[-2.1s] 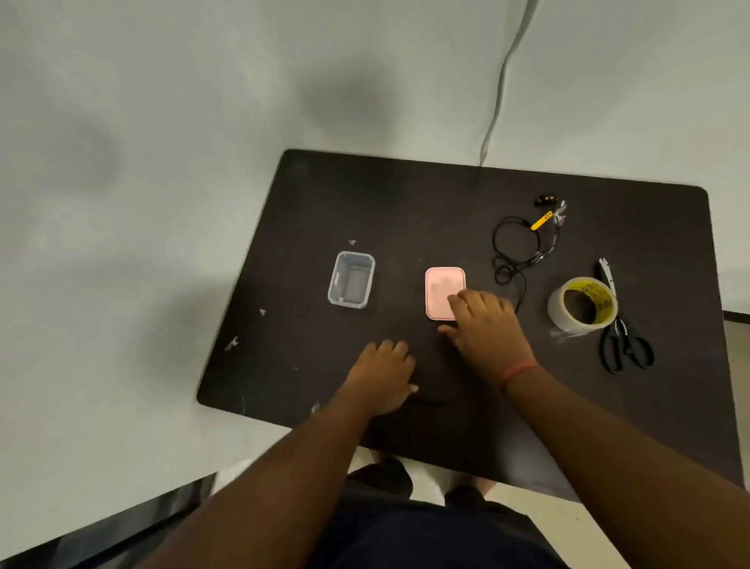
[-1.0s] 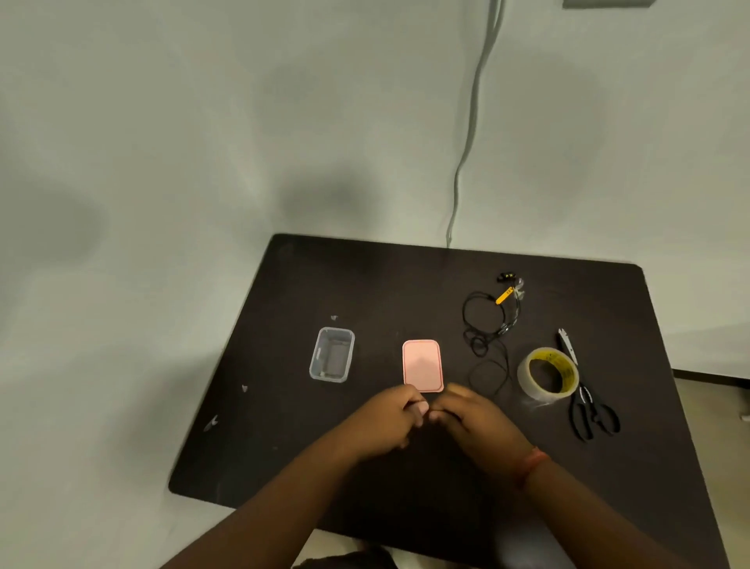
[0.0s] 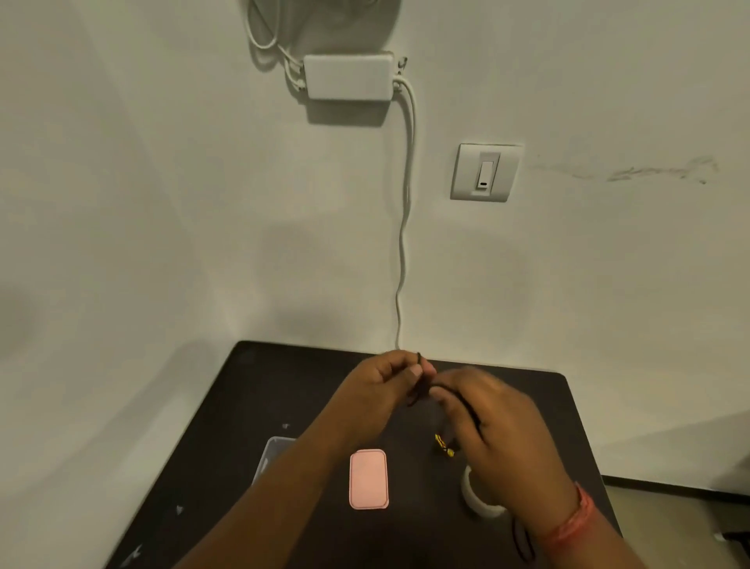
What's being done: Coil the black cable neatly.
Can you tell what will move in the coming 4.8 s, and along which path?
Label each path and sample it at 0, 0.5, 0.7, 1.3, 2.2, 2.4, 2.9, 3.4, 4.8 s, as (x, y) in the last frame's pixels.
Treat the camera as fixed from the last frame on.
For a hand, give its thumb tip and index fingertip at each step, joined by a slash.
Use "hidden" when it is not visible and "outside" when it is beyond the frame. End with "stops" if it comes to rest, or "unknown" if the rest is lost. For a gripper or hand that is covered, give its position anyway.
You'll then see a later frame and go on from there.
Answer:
black earphone cable with yellow tie: (429, 382) (423, 368) (406, 372) (418, 354) (390, 332) (389, 349) (427, 349) (422, 358) (418, 303)
left hand: (417, 367)/(436, 375) (419, 349)/(441, 352) (397, 345)/(418, 347) (410, 352)/(433, 339) (383, 328)/(402, 312) (382, 348)/(400, 331) (415, 348)/(444, 338) (412, 352)/(438, 348) (400, 294)/(428, 281)
right hand: (435, 393)/(424, 390) (420, 412)/(412, 421) (411, 422)/(409, 428) (414, 410)/(410, 422) (391, 414)/(401, 444) (398, 405)/(404, 420) (430, 334)/(436, 356) (434, 322)/(431, 336) (414, 351)/(399, 369)

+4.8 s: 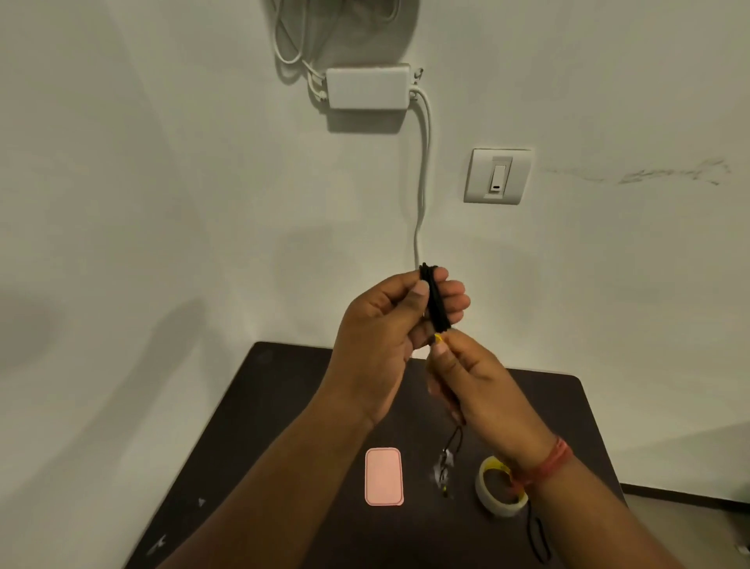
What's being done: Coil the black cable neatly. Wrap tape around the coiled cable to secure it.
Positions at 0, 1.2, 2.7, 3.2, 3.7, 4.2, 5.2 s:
black earphone cable with yellow tie: (435, 299) (431, 317) (417, 335) (429, 371) (420, 444) (412, 513) (427, 461)
roll of clear tape: (502, 486) (502, 486) (502, 486) (502, 486) (502, 486) (509, 470) (522, 481)
left hand: (420, 287)/(447, 275) (419, 303)/(449, 298) (413, 324)/(428, 319) (427, 369)/(440, 369) (439, 470)/(440, 445) (423, 522)/(423, 513) (450, 471)/(437, 456)
right hand: (433, 341)/(419, 359) (425, 366)/(418, 377) (423, 381)/(414, 367) (428, 403)/(429, 381) (428, 453)/(436, 449) (495, 502)/(479, 485) (469, 485)/(489, 502)

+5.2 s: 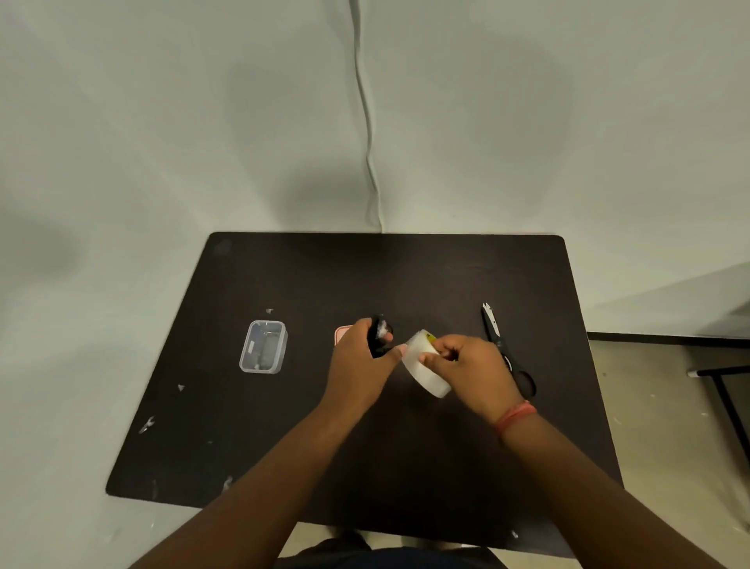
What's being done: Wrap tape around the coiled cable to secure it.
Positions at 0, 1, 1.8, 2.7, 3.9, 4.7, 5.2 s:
black earphone cable with yellow tie: (379, 336) (361, 337) (374, 338) (394, 327) (381, 315) (383, 325) (364, 326)
roll of clear tape: (428, 363) (367, 350) (397, 340) (433, 340) (414, 334) (410, 349) (389, 346)
left hand: (403, 343)/(389, 330) (368, 334)/(376, 328) (384, 331)/(393, 331) (410, 330)/(406, 321) (395, 314)/(391, 315) (395, 320)/(394, 320) (371, 326)/(369, 324)
right hand: (422, 354)/(444, 367) (400, 341)/(397, 343) (420, 336)/(415, 337) (438, 336)/(438, 335) (431, 330)/(428, 330) (437, 352)/(432, 352) (498, 387)/(517, 378)

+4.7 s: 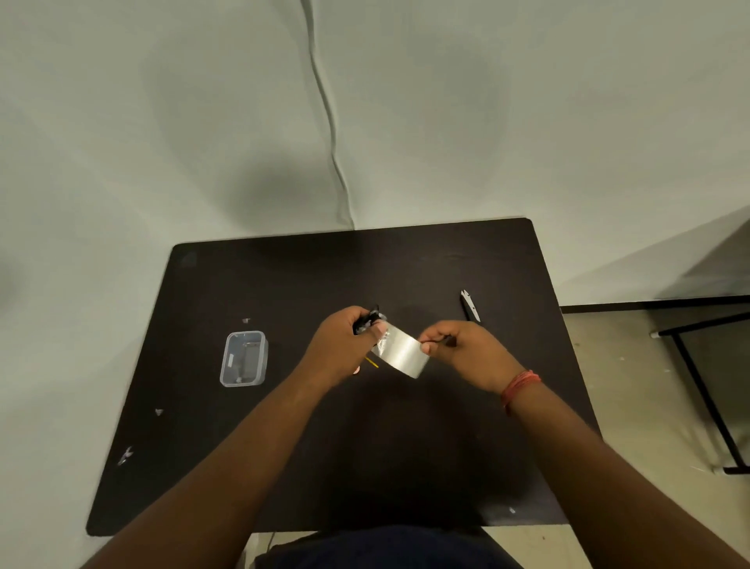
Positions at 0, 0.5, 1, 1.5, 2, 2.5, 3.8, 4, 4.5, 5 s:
black earphone cable with yellow tie: (368, 325) (348, 328) (344, 326) (376, 330) (352, 346) (334, 348) (330, 348) (329, 348) (323, 346) (323, 345)
roll of clear tape: (401, 350) (371, 350) (375, 341) (400, 350) (387, 357) (371, 358) (361, 362) (362, 361) (357, 357) (354, 356)
black-handled scissors: (473, 317) (489, 342) (472, 358) (433, 404) (377, 426) (332, 428) (322, 428) (319, 421) (325, 414) (322, 406)
left hand: (380, 319)/(378, 320) (356, 327)/(354, 326) (346, 322)/(351, 324) (378, 331)/(382, 335) (351, 347)/(354, 349) (335, 346)/(337, 345) (333, 350)/(333, 348) (332, 351)/(334, 350) (327, 350)/(329, 349) (327, 348)/(327, 349)
right hand: (424, 346)/(419, 346) (484, 372)/(501, 361) (466, 380)/(470, 391) (431, 425)/(430, 423) (395, 458)/(385, 450) (363, 455)/(353, 451) (362, 448)/(347, 445) (355, 438)/(342, 438) (342, 445)/(341, 425) (337, 433)/(336, 420)

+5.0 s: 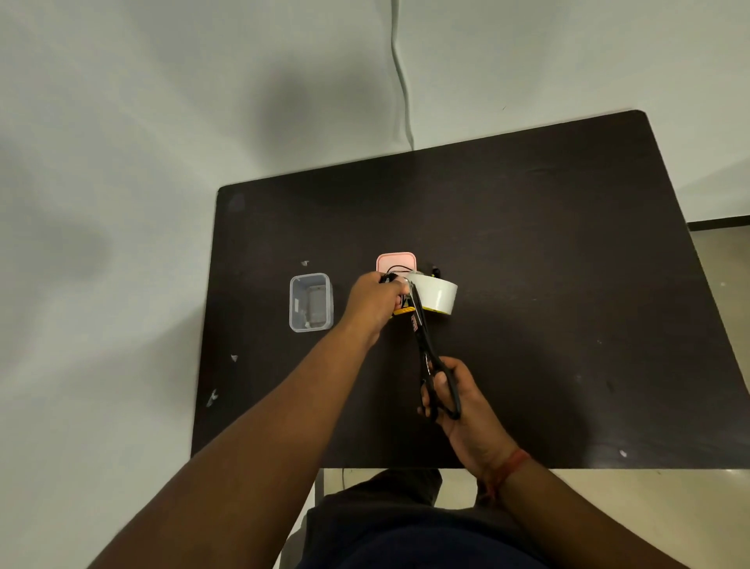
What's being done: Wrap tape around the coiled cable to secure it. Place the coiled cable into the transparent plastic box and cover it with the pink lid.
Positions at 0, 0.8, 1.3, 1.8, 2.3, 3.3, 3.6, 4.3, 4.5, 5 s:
black earphone cable with yellow tie: (397, 284) (391, 280) (403, 281) (412, 280) (417, 285) (414, 285) (417, 300) (429, 308) (431, 303) (425, 286)
roll of clear tape: (434, 294) (428, 289) (435, 294) (440, 295) (445, 299) (511, 294) (528, 276) stops
black-handled scissors: (428, 352) (434, 355) (472, 358) (564, 300) (563, 275) stops
cut piece of clear tape: hidden hidden hidden hidden hidden (437, 287) (439, 300) (445, 310) (448, 307) (463, 274)
left hand: (402, 287)/(403, 288) (398, 283)/(397, 281) (408, 285)/(408, 283) (417, 286)/(419, 285) (423, 285)/(427, 290) (420, 282)/(424, 285) (424, 296)/(431, 296) (435, 304)/(441, 303) (434, 295)/(438, 293) (425, 274)/(433, 274)
right hand: (432, 378)/(424, 364) (435, 385)/(436, 367) (479, 389)/(478, 366) (559, 326)/(572, 322) (547, 300)/(568, 293) (493, 292)/(502, 289) (506, 299)/(504, 277) (447, 318)/(443, 310) (454, 308)/(450, 303) (472, 277)/(473, 260)

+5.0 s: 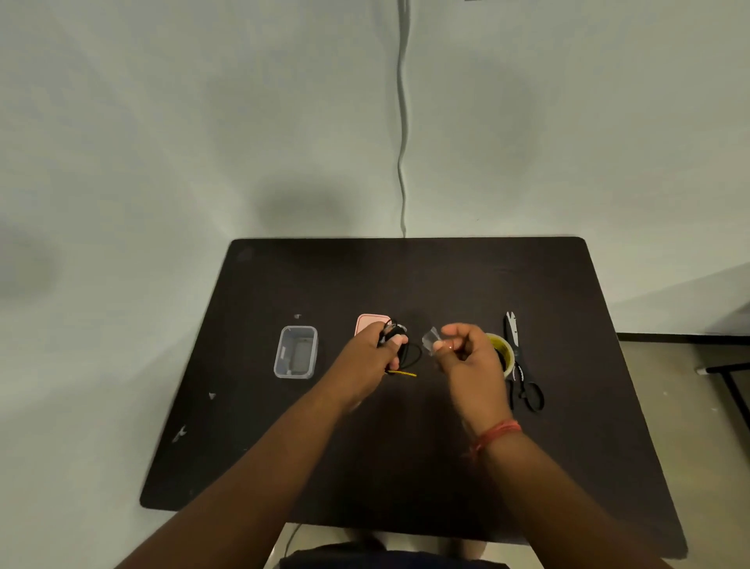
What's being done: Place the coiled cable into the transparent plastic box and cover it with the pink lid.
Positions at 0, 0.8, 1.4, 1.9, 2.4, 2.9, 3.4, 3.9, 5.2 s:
black earphone cable with yellow tie: (400, 346) (416, 363) (422, 377) (430, 387) (438, 389) (411, 396) (307, 344) (289, 336) (290, 343)
cut piece of clear tape: (431, 340) (426, 354) (432, 370) (439, 372) (441, 370) (363, 343) (303, 323) (286, 322) (285, 335)
left hand: (401, 336)/(407, 337) (421, 347)/(427, 357) (426, 363)/(430, 368) (431, 360)/(429, 361) (436, 363)/(430, 372) (404, 366)/(401, 379) (294, 325)/(304, 333) (285, 327)/(290, 332) (281, 344)/(283, 345)
right hand: (438, 344)/(440, 330) (426, 349)/(407, 302) (429, 369)/(420, 339) (441, 371)/(442, 362) (449, 360)/(440, 359) (410, 371)/(406, 361) (313, 324)/(295, 325) (297, 325)/(300, 322) (376, 344)/(389, 336)

